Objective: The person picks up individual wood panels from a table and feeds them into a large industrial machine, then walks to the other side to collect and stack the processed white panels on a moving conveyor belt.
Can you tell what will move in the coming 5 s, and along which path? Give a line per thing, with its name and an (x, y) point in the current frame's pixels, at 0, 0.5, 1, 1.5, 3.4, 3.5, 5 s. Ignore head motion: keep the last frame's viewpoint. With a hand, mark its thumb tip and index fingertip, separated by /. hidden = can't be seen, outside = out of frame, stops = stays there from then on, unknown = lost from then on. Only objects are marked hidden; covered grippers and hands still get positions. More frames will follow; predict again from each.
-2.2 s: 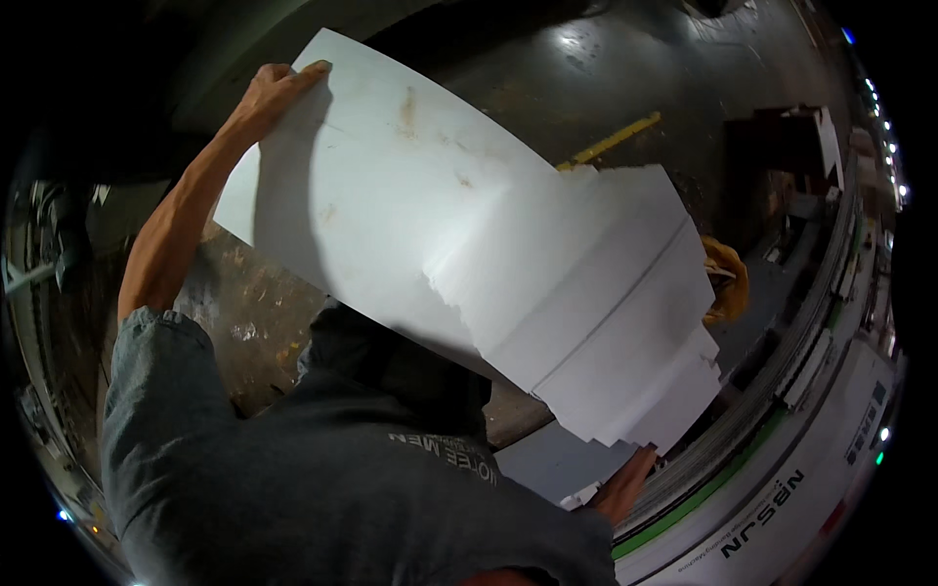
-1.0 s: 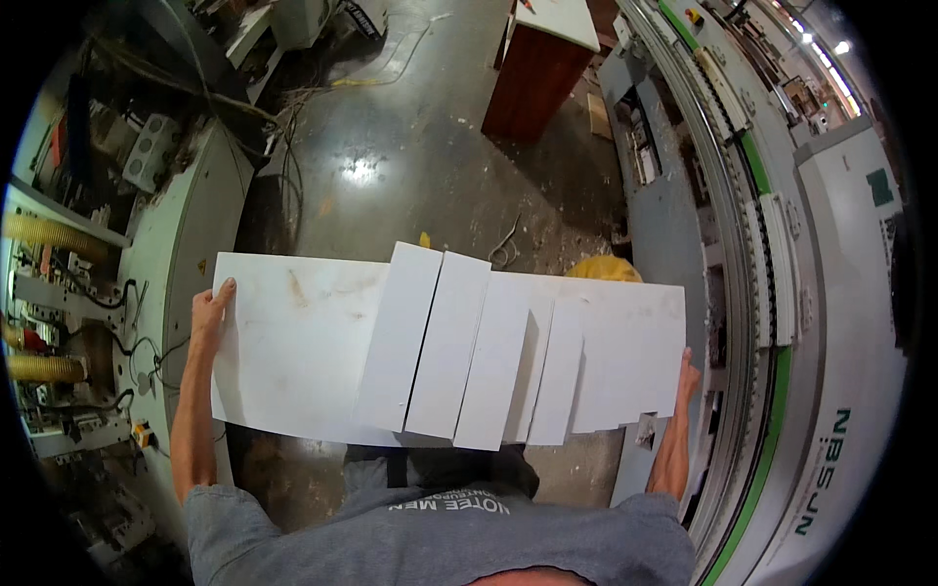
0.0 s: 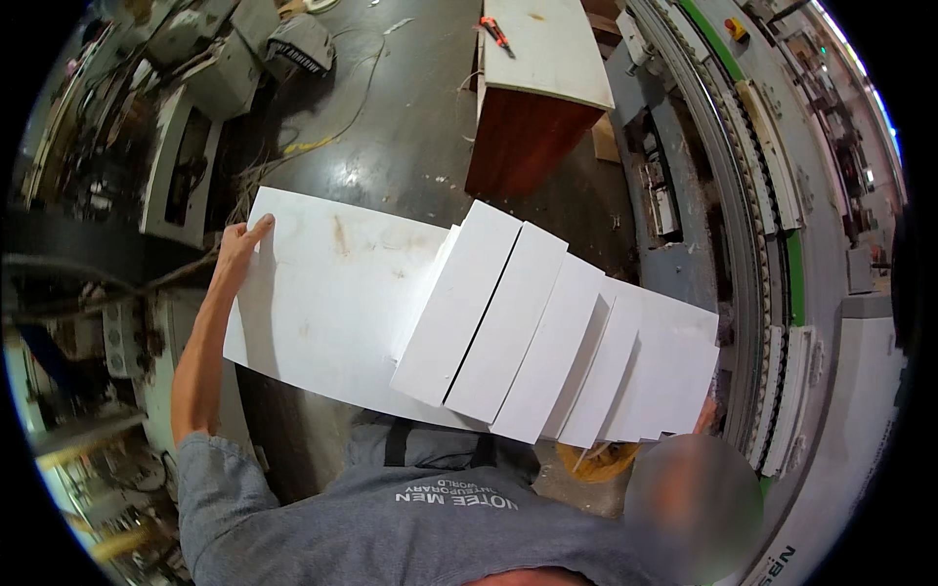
large white board: (462, 325) (476, 204) (495, 112) (497, 71) (518, 47) (516, 47) (526, 90)
large pile of narrow white panels: (542, 334) (556, 218) (560, 141) (549, 95) (558, 72) (559, 72) (574, 129)
orange utility knife: (495, 35) (495, 35) (495, 35) (495, 35) (495, 35) (495, 35) (500, 56)
left hand: (268, 219)/(260, 241) (338, 67)/(322, 88) outside/(394, 5) outside outside outside (478, 46)/(493, 43)
right hand: (702, 369)/(686, 390) (703, 322)/(686, 347) (695, 297)/(676, 322) (685, 249)/(666, 274) (540, 261)/(540, 280) (542, 263)/(542, 280) (572, 211)/(561, 226)

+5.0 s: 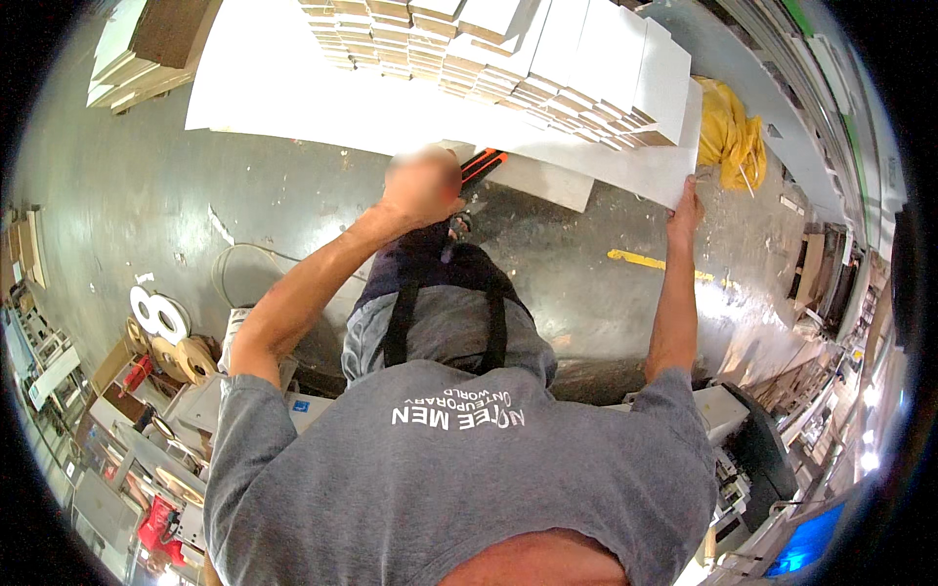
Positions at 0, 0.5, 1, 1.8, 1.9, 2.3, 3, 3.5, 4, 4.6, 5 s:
large white board: (447, 103) (457, 103) (468, 108) (477, 107) (465, 101) (450, 80) (327, 57) stops
large pile of narrow white panels: (513, 59) (504, 58) (494, 51) (487, 31) (489, 30) (504, 22) (383, 17) stops
orange utility knife: (478, 167) (470, 182) (482, 223) (516, 184) (519, 186) (464, 253) (180, 269) (72, 186) hidden hidden hidden
left hand: (455, 199)/(449, 172) (445, 212)/(445, 185) (442, 253)/(444, 228) (491, 216)/(471, 192) (491, 217)/(475, 192) (447, 278)/(427, 262) (202, 280)/(204, 276) (84, 201)/(92, 189) unknown
right hand: (691, 178)/(679, 179) (692, 180)/(681, 182) (689, 177)/(675, 179) (682, 173)/(668, 173) (679, 175)/(667, 171) (684, 174)/(674, 169) (417, 237)/(424, 235) (198, 202)/(204, 200) (152, 106)/(160, 104) (203, 55)/(210, 58) (186, 30)/(194, 32)

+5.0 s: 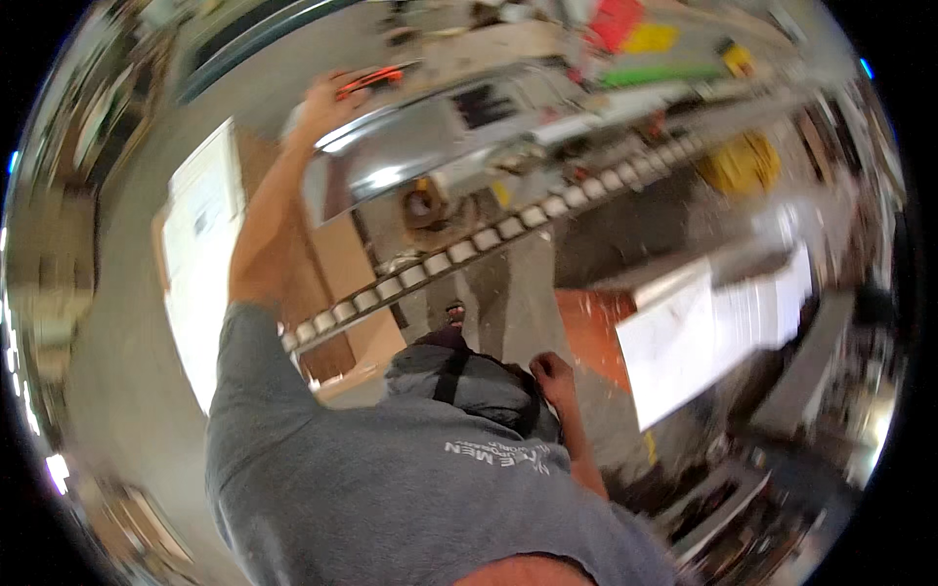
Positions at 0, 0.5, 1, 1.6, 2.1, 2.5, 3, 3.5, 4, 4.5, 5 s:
small stack of narrow white panels: hidden hidden hidden (710, 306) (705, 308) (716, 314) (731, 322) (713, 314) (707, 315) (699, 326) (715, 345)
narrow white panel: hidden hidden hidden hidden hidden hidden hidden hidden hidden (709, 321) (747, 339)
left hand: (359, 96)/(356, 79) (360, 59)/(351, 51) (630, 281)/(638, 253) (697, 317)/(702, 306) (686, 318)/(688, 312) (695, 307)/(703, 288) (717, 318)/(732, 301) (693, 310)/(703, 297) (685, 322)/(691, 313) (676, 322)/(680, 310) (734, 336)/(756, 323)
right hand: (532, 364)/(535, 360) (514, 373)/(519, 371) (671, 386)/(677, 389) (690, 348)/(703, 358) (683, 350)/(698, 360) (705, 371)/(718, 376) (721, 364)/(736, 362) (700, 358)/(713, 360) (688, 358)/(703, 360) (678, 368)/(692, 370) (630, 416)/(644, 418)

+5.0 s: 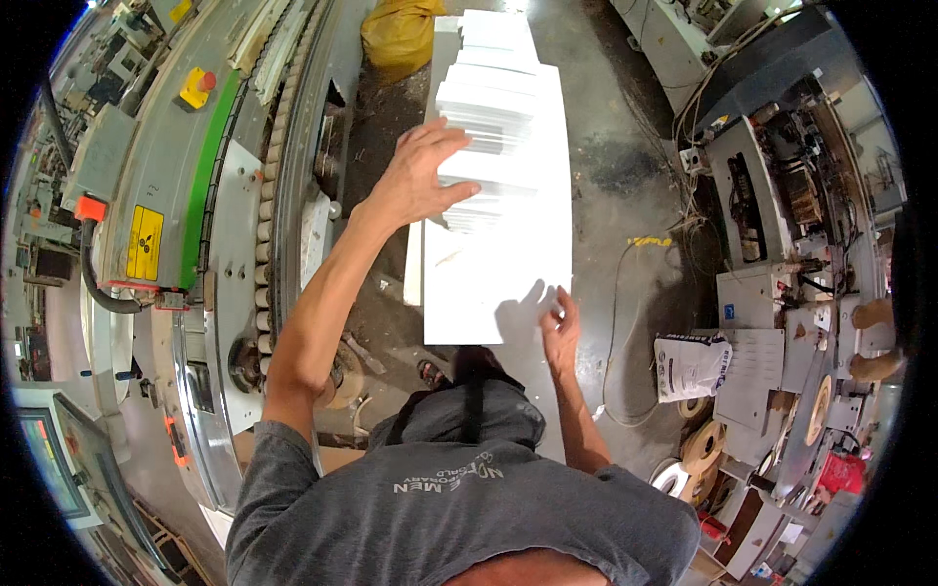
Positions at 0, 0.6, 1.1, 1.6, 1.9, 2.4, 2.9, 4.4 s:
narrow white panel: (484, 161) (332, 234) (200, 403) (193, 401) (197, 399) (192, 360) (191, 312) hidden
left hand: (468, 187)/(465, 141) (329, 278)/(308, 252) (211, 411)/(198, 411) (210, 426)/(194, 430) (216, 430)/(210, 435) (205, 392)/(205, 395) (198, 316)/(198, 324) (254, 463)/(250, 461)
right hand: (548, 313)/(564, 288) (496, 329)/(489, 302) (296, 410)/(271, 398) (217, 414)/(211, 393) (211, 419)/(211, 396) (205, 373)/(210, 361) (203, 361)/(194, 336) (211, 385)/(193, 388)

